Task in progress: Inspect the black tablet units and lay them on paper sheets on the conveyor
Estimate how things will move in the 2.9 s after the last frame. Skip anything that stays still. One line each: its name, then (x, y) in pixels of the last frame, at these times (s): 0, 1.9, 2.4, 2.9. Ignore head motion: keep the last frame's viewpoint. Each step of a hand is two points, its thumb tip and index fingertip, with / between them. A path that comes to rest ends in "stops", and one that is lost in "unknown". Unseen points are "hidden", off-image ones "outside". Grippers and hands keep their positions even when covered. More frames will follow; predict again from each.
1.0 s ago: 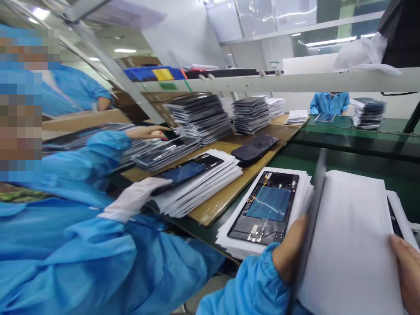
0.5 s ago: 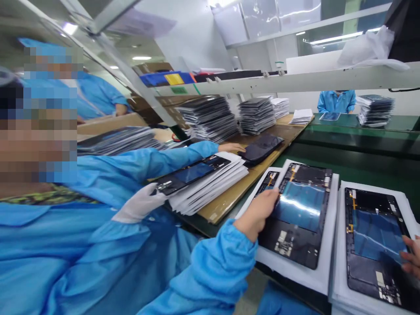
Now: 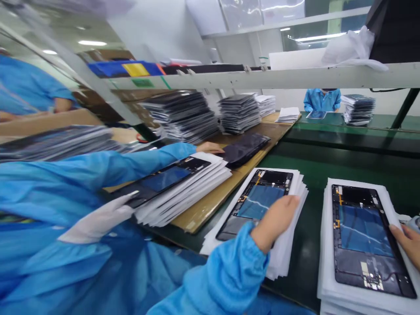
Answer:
black tablet unit: (367, 238) hidden (313, 226) (265, 209)
white paper sheet: (328, 254) (346, 243) (348, 234) (286, 222)
right hand: (393, 224)/(393, 228) (378, 232)/(377, 228) (372, 229)/(375, 222) (395, 231)/(398, 232)

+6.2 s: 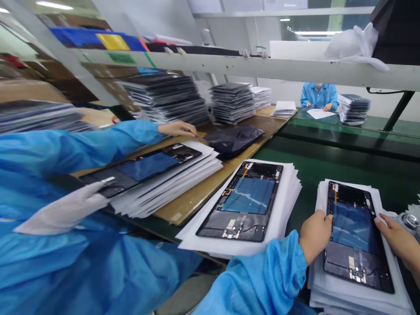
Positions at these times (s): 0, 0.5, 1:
black tablet unit: (354, 234) (345, 225) (343, 231)
white paper sheet: (348, 284) (342, 277) (345, 286)
left hand: (331, 215)/(327, 226) (321, 204)/(323, 209) (317, 211)/(322, 218)
right hand: (375, 218)/(378, 214) (372, 215)/(374, 215) (366, 220)/(356, 224)

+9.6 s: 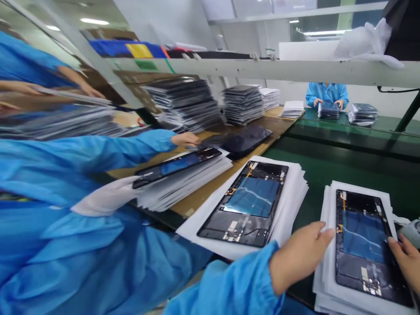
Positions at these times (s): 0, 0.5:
left hand: (330, 229)/(326, 227) (341, 232)/(339, 242)
right hand: (391, 238)/(399, 238) (390, 233)/(383, 241)

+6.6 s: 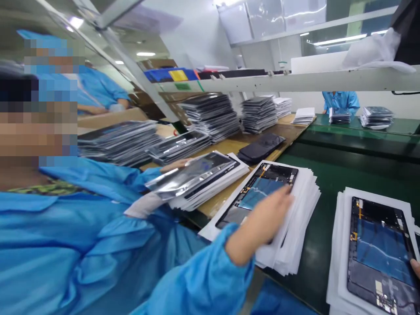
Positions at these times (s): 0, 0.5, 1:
white paper sheet: (343, 258) (343, 258) (383, 314)
left hand: (292, 197)/(289, 190) (351, 242)/(345, 240) (348, 238)/(350, 248)

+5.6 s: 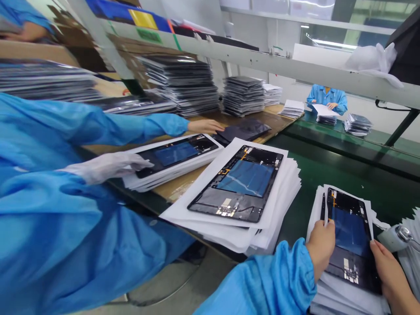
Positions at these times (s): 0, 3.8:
white paper sheet: (345, 290) (371, 261)
right hand: (370, 239)/(368, 240) (369, 254)/(353, 255)

